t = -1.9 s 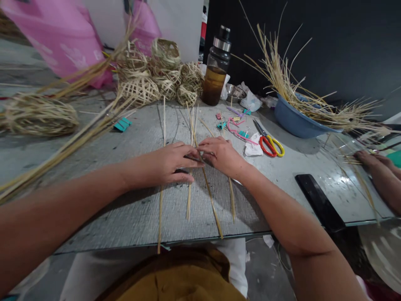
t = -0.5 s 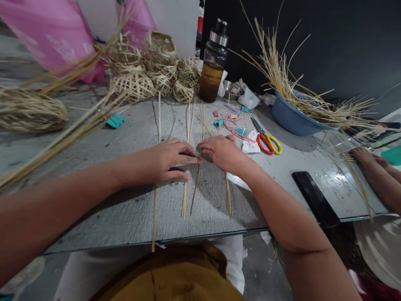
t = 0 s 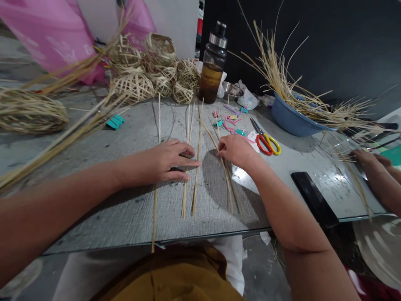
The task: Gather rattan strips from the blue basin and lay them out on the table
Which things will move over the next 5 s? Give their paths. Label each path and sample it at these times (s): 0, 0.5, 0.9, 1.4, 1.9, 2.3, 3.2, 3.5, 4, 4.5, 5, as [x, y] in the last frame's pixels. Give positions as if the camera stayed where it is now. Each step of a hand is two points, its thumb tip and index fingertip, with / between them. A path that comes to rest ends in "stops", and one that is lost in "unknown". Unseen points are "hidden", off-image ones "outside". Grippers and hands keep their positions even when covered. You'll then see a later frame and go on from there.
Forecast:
pale rattan strip: [224, 163] [205, 155] [203, 154] stops
thin rattan strip: [222, 155] [222, 155] [222, 155] [222, 155] [225, 158] [216, 160] [205, 152] [206, 154] stops
right hand: [220, 155]/[219, 155] [204, 152]/[206, 149] [202, 153]/[202, 154] [200, 152]/[200, 154] [234, 167]/[227, 160] [218, 160]/[214, 155] [211, 161]/[207, 154] [220, 169]/[207, 161] [213, 175]/[202, 159] [207, 172]/[203, 156] [213, 172]/[207, 158]

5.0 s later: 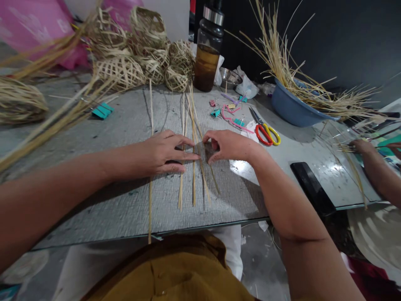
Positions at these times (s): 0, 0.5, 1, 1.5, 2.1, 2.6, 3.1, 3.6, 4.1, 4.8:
curved dark rattan strip: hidden hidden hidden hidden hidden [142, 158] [142, 158] [142, 158] [142, 158] [151, 153]
left hand: [184, 167]/[196, 162] [184, 167]/[197, 162] [184, 168]/[197, 161] [184, 169]/[196, 161] [185, 169]/[198, 161] [185, 169]/[198, 162] [185, 169]/[198, 161] [185, 159]/[199, 150] [151, 143]/[156, 139] [163, 146]/[157, 144]
right hand: [210, 164]/[204, 149] [204, 172]/[202, 151] [200, 174]/[201, 155] [210, 164]/[204, 152] [202, 153]/[202, 146] [204, 146]/[202, 142] [203, 144]/[200, 142] [198, 140]/[192, 142] [196, 140]/[192, 143] [193, 141]/[190, 143]

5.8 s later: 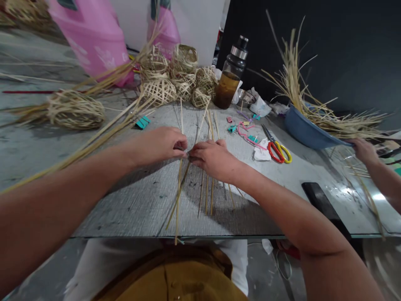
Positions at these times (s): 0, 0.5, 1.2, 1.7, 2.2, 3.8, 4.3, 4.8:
long flat rattan strip: [181, 165] [187, 163] [196, 152] [197, 151] hidden hidden hidden hidden
curved dark rattan strip: [190, 160] [194, 158] [198, 157] [201, 156] stops
left hand: [185, 154]/[182, 154] [189, 157]/[189, 155] [194, 146]/[195, 147] [197, 148]/[197, 150] [195, 151]/[195, 152] unknown
right hand: [192, 162]/[190, 163] [199, 156]/[192, 159] [201, 158]/[195, 156] [195, 159]/[196, 156] [198, 162]/[197, 157] [201, 160]/[198, 154] [199, 160]/[197, 154] [215, 143]/[212, 143]

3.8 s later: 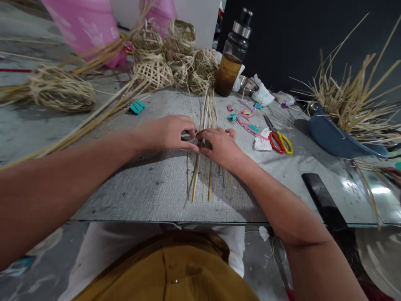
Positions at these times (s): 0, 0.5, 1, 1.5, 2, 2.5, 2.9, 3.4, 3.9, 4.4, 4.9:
right hand: [199, 148]/[196, 142] [198, 149]/[196, 142] [214, 131]/[211, 131] [219, 152]/[215, 147] [217, 155]/[214, 150] [215, 156]/[213, 149] [214, 155]/[213, 150] [214, 149]/[212, 148] [218, 140]/[216, 139] [222, 138]/[218, 137] [225, 137]/[221, 138]

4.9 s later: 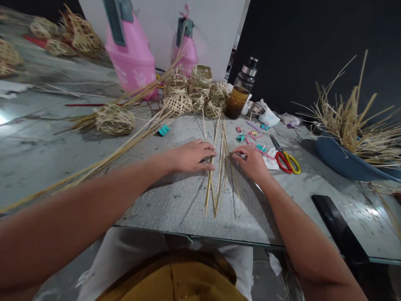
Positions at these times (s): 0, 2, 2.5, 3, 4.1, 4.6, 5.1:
long pale rattan strip: hidden hidden hidden [61, 100] [221, 134] [202, 114] [206, 120]
right hand: [233, 155]/[230, 156] [233, 155]/[233, 158] [233, 154]/[234, 157] [234, 156]/[233, 159] [226, 157]/[231, 160] [224, 166]/[226, 165] [225, 175]/[229, 173]

